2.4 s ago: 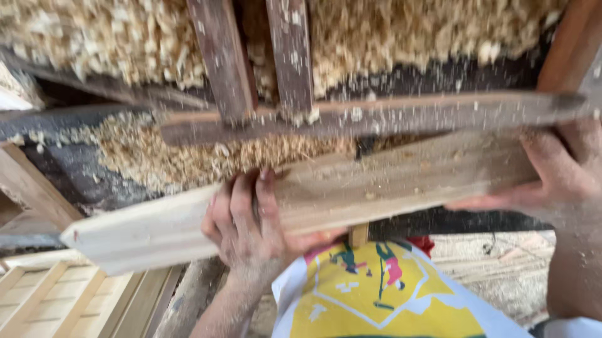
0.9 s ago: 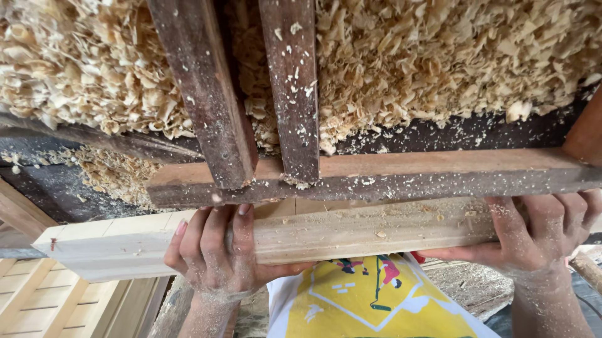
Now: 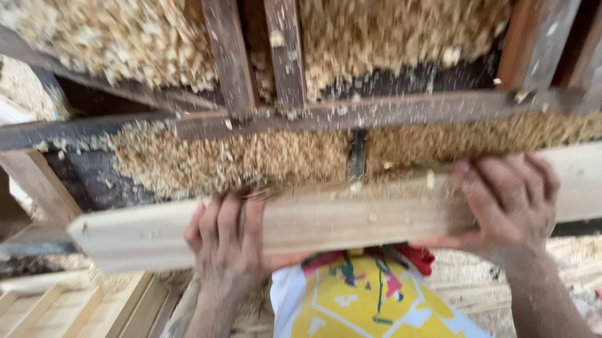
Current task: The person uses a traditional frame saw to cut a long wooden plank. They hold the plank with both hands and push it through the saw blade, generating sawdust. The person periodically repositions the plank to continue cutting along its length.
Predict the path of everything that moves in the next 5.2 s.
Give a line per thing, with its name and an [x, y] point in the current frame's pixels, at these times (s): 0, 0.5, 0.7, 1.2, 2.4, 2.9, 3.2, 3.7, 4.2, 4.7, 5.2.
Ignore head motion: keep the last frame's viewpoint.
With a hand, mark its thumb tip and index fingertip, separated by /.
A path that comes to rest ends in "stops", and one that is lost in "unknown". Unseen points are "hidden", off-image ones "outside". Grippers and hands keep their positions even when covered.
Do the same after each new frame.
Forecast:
long pale wooden plank: [353, 214] [338, 209] [334, 202] [332, 203] [327, 205] [332, 218] [326, 214] [317, 215] [316, 220] [312, 210] [341, 205]
left hand: [314, 241]/[254, 178] [308, 232]/[248, 171] [306, 231]/[241, 169] [291, 222]/[243, 174] [284, 243]/[228, 190] [285, 240]/[225, 189] [285, 243]/[221, 185] [271, 258]/[213, 209] [267, 256]/[208, 205] [270, 246]/[209, 187] [309, 242]/[253, 177]
right hand: [407, 231]/[456, 157] [397, 226]/[446, 156] [407, 224]/[458, 158] [410, 217]/[464, 153] [399, 237]/[445, 170] [388, 235]/[436, 165] [391, 243]/[438, 169] [381, 251]/[422, 173] [380, 249]/[425, 176] [380, 243]/[433, 173] [413, 228]/[465, 150]

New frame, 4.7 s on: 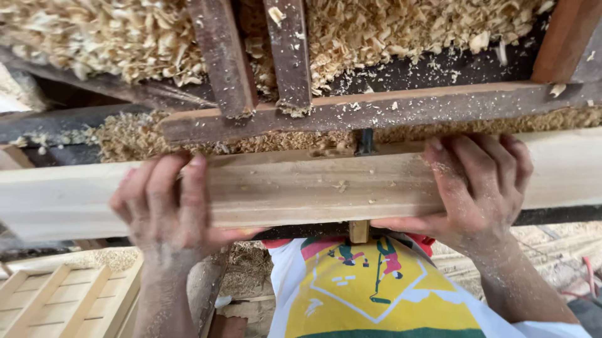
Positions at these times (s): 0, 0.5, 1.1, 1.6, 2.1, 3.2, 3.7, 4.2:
long pale wooden plank: [310, 190] [341, 184] [317, 195] [325, 188] [307, 198] [355, 189] [357, 188] [358, 186]
left hand: [266, 225]/[201, 164] [306, 222]/[249, 154] [289, 229]/[243, 163] [301, 225]/[256, 159] [275, 232]/[224, 160] [318, 226]/[264, 163] [319, 223]/[267, 162] [320, 218]/[267, 155]
right hand: [379, 224]/[437, 152] [413, 210]/[471, 129] [383, 223]/[437, 143] [396, 218]/[453, 137] [368, 226]/[424, 152] [381, 224]/[439, 154] stops

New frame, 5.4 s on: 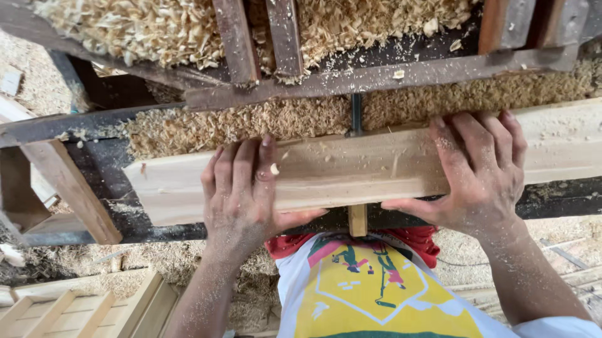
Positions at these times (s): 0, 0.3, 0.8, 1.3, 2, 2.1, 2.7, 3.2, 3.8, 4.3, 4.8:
long pale wooden plank: [362, 169] [362, 195] [354, 183] [353, 182] [358, 173] [361, 190] [361, 186] [360, 182] [365, 167] [368, 184] [360, 185]
left hand: [322, 214]/[264, 142] [312, 237]/[257, 180] [307, 220]/[257, 166] [309, 215]/[256, 163] [317, 201]/[258, 142] [323, 211]/[265, 155] [317, 214]/[266, 167] [312, 212]/[266, 159] [326, 204]/[259, 158] [321, 218]/[274, 161] [320, 211]/[273, 160]
right hand: [381, 208]/[434, 129] [388, 230]/[437, 162] [386, 214]/[434, 143] [391, 211]/[437, 141] [394, 208]/[442, 139] [394, 213]/[444, 146] [398, 214]/[444, 146] [400, 207]/[454, 149] [422, 189]/[460, 114] [405, 213]/[459, 148] [410, 212]/[458, 145]

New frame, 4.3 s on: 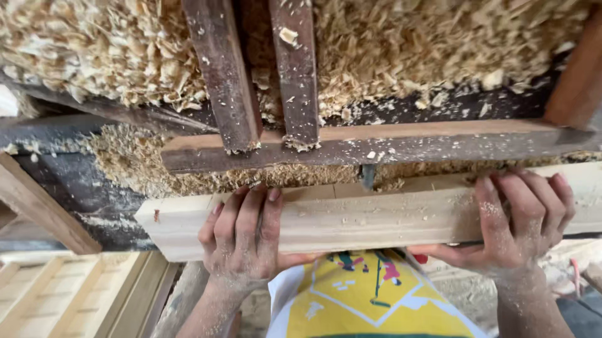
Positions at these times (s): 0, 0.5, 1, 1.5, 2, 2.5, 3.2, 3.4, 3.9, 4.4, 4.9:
long pale wooden plank: [376, 216] [367, 214] [371, 217] [373, 194] [373, 205] [369, 210] [376, 216] [373, 216] [372, 214] [380, 207] [382, 211]
left hand: [324, 251]/[270, 189] [322, 243]/[269, 186] [320, 240]/[270, 186] [330, 240]/[266, 184] [324, 236]/[274, 178] [319, 241]/[271, 186] [330, 251]/[282, 191] [328, 249]/[280, 188] [329, 251]/[283, 184] [340, 239]/[278, 178] [338, 258]/[287, 197]
right hand: [414, 243]/[482, 180] [419, 239]/[482, 175] [429, 232]/[496, 187] [423, 228]/[492, 157] [425, 232]/[489, 176] [429, 233]/[504, 183] [421, 239]/[489, 172] [421, 237]/[490, 173] [429, 235]/[501, 183] [448, 227]/[508, 163] [422, 236]/[499, 170]

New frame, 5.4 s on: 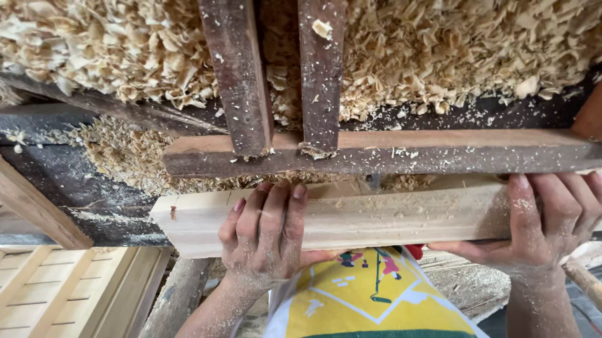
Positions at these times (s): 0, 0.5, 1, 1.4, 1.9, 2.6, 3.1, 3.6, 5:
long pale wooden plank: [386, 216] [386, 215] [389, 214] [396, 198] [391, 221] [391, 219] [395, 211] [413, 200] [387, 193]
left hand: [339, 256]/[294, 185] [338, 249]/[298, 178] [339, 241]/[296, 176] [358, 246]/[291, 189] [355, 260]/[304, 195] [360, 252]/[305, 188] [349, 247]/[305, 176] [362, 245]/[309, 182] [305, 219]/[257, 135]
right hand: [432, 242]/[516, 184] [435, 242]/[519, 183] [439, 237]/[520, 192] [460, 227]/[527, 165] [443, 238]/[525, 182] [449, 235]/[530, 179] [446, 235]/[529, 194] [463, 221]/[546, 143] [400, 231]/[482, 171]

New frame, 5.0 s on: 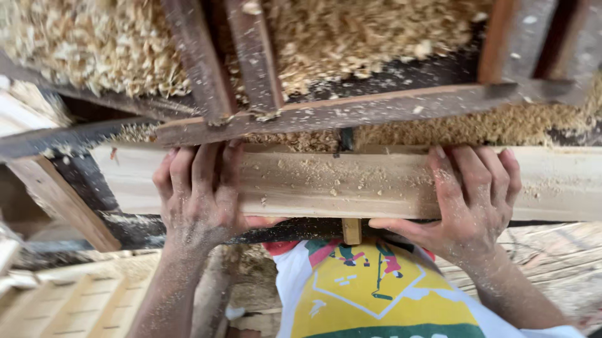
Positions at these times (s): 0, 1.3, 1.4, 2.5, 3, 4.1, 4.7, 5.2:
long pale wooden plank: [353, 183] [341, 177] [341, 182] [372, 321] [360, 292] [365, 212] [385, 194] [382, 196]
left hand: [284, 214]/[234, 140] [285, 218]/[234, 158] [292, 218]/[236, 155] outside/[280, 291] [236, 326]/[208, 293] [242, 221]/[226, 205] [232, 229]/[212, 207] [255, 207]/[229, 192]
right hand: [373, 221]/[435, 155] [386, 212]/[441, 139] [384, 214]/[435, 140] [376, 329]/[372, 266] [414, 306]/[428, 288] [369, 253]/[422, 186] [382, 259]/[447, 169] [375, 234]/[432, 169]

